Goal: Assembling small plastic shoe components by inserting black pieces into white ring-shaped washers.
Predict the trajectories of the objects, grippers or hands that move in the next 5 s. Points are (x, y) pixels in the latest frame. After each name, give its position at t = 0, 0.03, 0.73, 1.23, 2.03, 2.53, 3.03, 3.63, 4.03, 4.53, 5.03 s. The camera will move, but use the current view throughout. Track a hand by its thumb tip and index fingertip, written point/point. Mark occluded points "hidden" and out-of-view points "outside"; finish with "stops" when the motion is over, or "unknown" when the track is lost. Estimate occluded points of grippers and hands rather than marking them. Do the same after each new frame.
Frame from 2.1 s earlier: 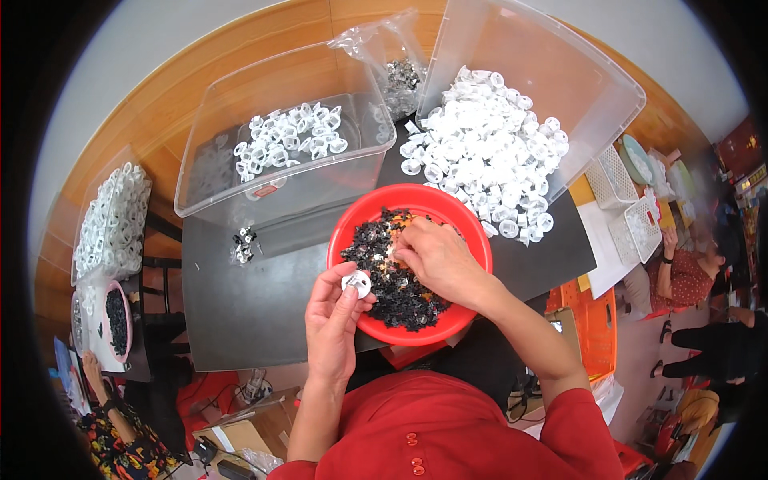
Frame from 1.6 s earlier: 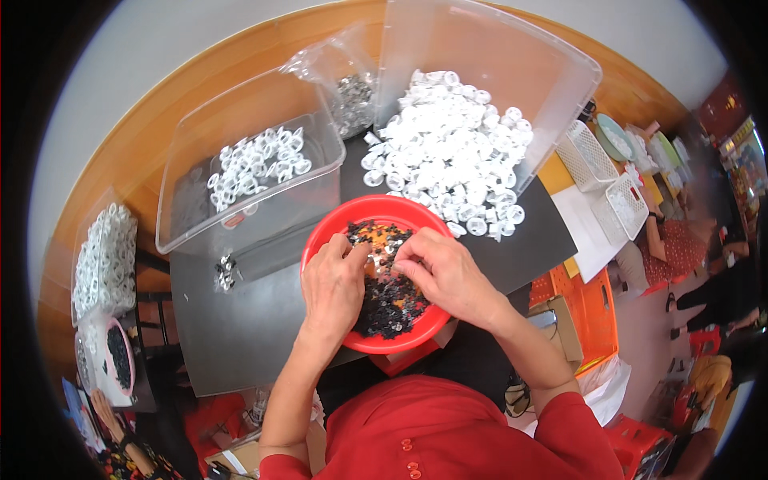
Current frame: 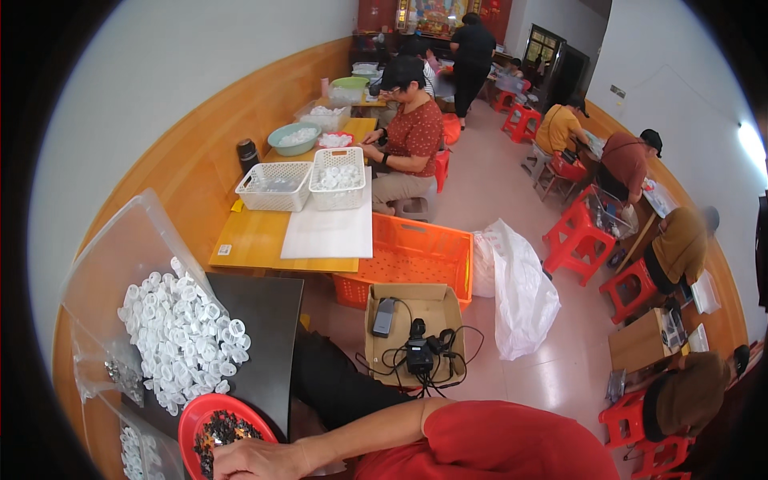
white plastic ring: hidden hidden hidden hidden hidden (223, 464) (230, 474) (230, 475) (233, 478) outside outside
left hand: outside outside outside outside (197, 470)/(198, 474) (215, 467)/(213, 444) outside/(220, 468) outside/(220, 468) outside/(221, 470) outside/(223, 471) outside/(226, 472)
right hand: outside outside outside outside (213, 471)/(208, 466) (222, 453)/(222, 450) (234, 468)/(229, 465) (234, 466)/(224, 461) (232, 470)/(230, 468) (232, 470)/(229, 468) (212, 430)/(211, 425)

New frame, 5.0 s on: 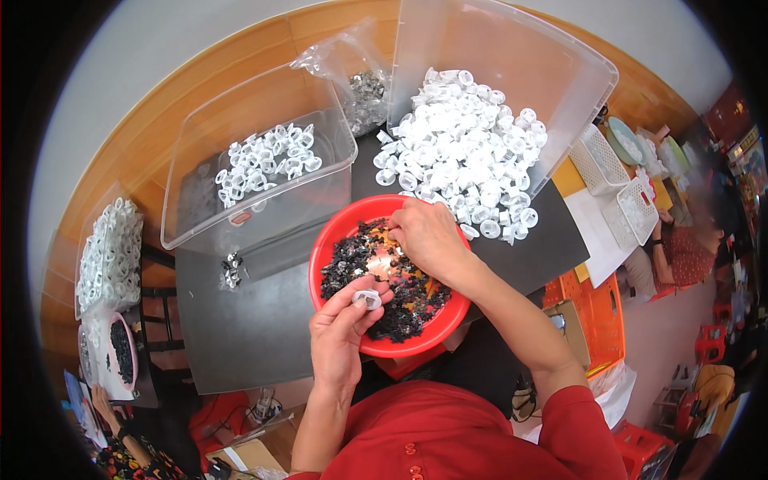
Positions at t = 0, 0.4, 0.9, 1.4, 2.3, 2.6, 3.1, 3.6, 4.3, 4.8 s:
white plastic ring: (367, 299) (351, 290) hidden hidden (381, 293) (379, 294) (376, 294) (376, 299) (312, 141) hidden
small black insert: hidden hidden (370, 280) (371, 291) (382, 294) (380, 297) hidden hidden hidden hidden
left hand: (359, 300)/(366, 275) (365, 287)/(363, 277) (368, 288)/(371, 286) (363, 292)/(372, 295) (366, 299)/(378, 273) (365, 303)/(375, 277) (378, 310)/(368, 285) (380, 313)/(368, 292) (365, 308)/(369, 289) (368, 307)/(373, 294)
right hand: (394, 232)/(397, 228) (384, 254)/(382, 254) (383, 280)/(384, 278) (387, 296)/(387, 287) (392, 302)/(396, 289) (391, 300)/(395, 290) (387, 308)/(392, 296) (388, 308)/(395, 298) (377, 121)/(377, 122) (393, 178)/(387, 171)

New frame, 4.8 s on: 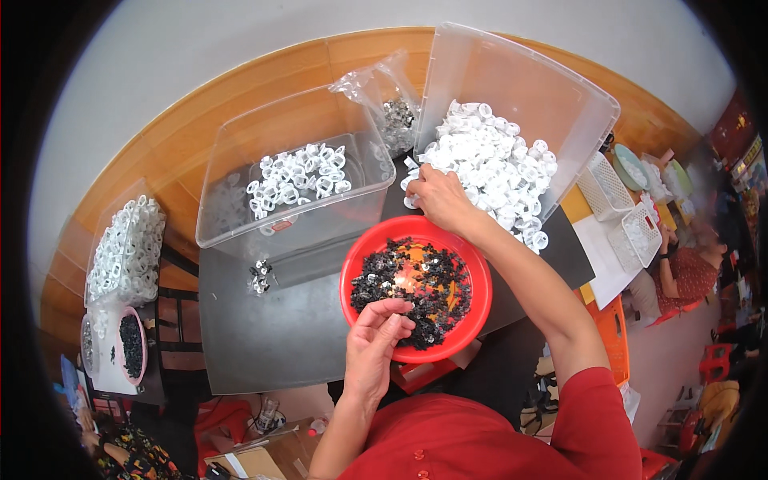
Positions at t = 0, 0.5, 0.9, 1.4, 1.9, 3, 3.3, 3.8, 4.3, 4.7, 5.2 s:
white plastic ring: (412, 200) (410, 276) (410, 287) (379, 291) (388, 300) (397, 303) (407, 295) (409, 294) (407, 294) (407, 299) (400, 303)
left hand: (396, 315)/(400, 304) (403, 295)/(394, 266) (406, 298)/(400, 272) (380, 296)/(372, 279) (390, 300)/(387, 283) (398, 292)/(400, 287) (396, 293)/(404, 276) (398, 297)/(406, 280) (401, 297)/(402, 274) (403, 299)/(401, 276) (394, 305)/(399, 284)
right hand: (417, 201)/(412, 194) (426, 267)/(409, 270) (427, 274)/(409, 288) (432, 259)/(435, 255) (428, 257)/(431, 254) (419, 291)/(421, 285) (427, 287)/(428, 283) (433, 303)/(417, 291) (420, 292)/(418, 289) (422, 298)/(419, 295) (423, 247)/(425, 241)

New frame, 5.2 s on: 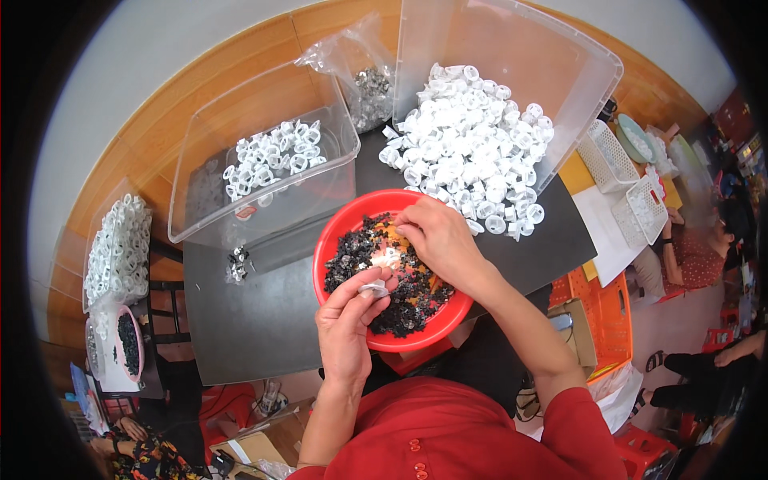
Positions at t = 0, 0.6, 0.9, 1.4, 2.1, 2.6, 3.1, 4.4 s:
white plastic ring: (374, 288) (373, 282) (385, 285) (383, 283) (381, 281) (371, 282) (371, 286) (321, 116)
left hand: (367, 290)/(374, 267) (359, 276)/(369, 267) (367, 278)/(377, 273) (369, 280)/(371, 276) (370, 288)/(374, 264) (374, 298)/(362, 273) (379, 301)/(369, 278) (369, 283)/(372, 274)
right hand: (401, 224)/(403, 217) (388, 245)/(385, 243) (392, 276)/(383, 268) (392, 280)/(387, 271) (395, 287)/(398, 281) (385, 292)/(392, 287) (385, 289)/(391, 284) (416, 186)/(414, 185)

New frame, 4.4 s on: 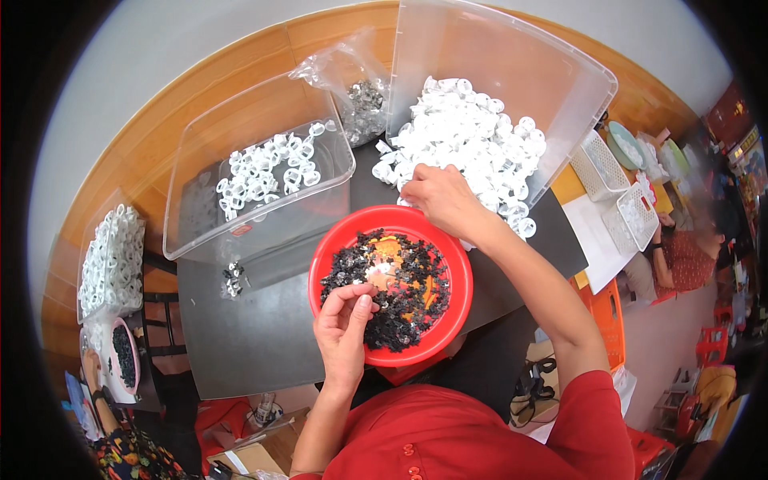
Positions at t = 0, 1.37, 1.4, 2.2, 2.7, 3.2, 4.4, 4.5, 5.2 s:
white plastic ring: hidden (390, 287) (388, 287) (369, 295) (333, 293) (342, 298) (354, 309) (357, 308) (374, 298)
left hand: (366, 298)/(369, 289) (377, 294)/(373, 265) (378, 295)/(375, 266) (353, 294)/(363, 279) (318, 290)/(329, 267) (336, 294)/(344, 276) (366, 297)/(366, 292) (368, 295)/(368, 291) (356, 293)/(375, 275)
right hand: (411, 200)/(409, 199) (392, 274)/(381, 273) (389, 276)/(378, 274) (375, 290)/(368, 268) (406, 256)/(408, 251) (395, 251)/(396, 247) (383, 292)/(383, 286) (383, 293)/(384, 287) (393, 301)/(392, 296)

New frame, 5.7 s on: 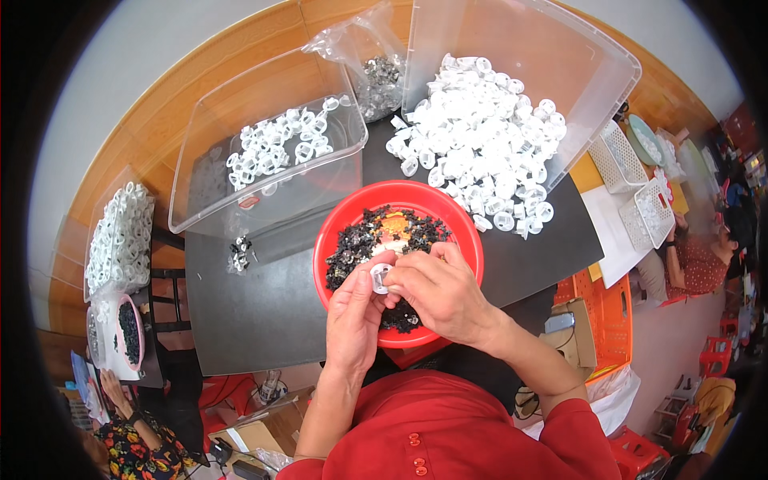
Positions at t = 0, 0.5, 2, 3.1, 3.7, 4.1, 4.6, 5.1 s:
white plastic ring: (382, 278) (381, 277) (349, 308) (362, 280) (361, 280) (366, 281) (371, 272) (369, 273)
small black insert: hidden hidden hidden hidden (361, 263) (369, 266) (379, 269) (371, 278)
left hand: (362, 271)/(387, 252) (365, 279)/(373, 248) (346, 310)/(350, 284) (351, 272)/(357, 264) (349, 266)/(353, 268) (356, 273)/(359, 272) (350, 272)/(368, 253) (360, 282)/(366, 255)
right hand: (404, 286)/(396, 278) (393, 274)/(388, 259) (407, 229)/(400, 222) (376, 264)/(354, 256) (378, 264)/(373, 255) (382, 274)/(377, 264) (394, 272)/(395, 265) (384, 289)/(387, 283)

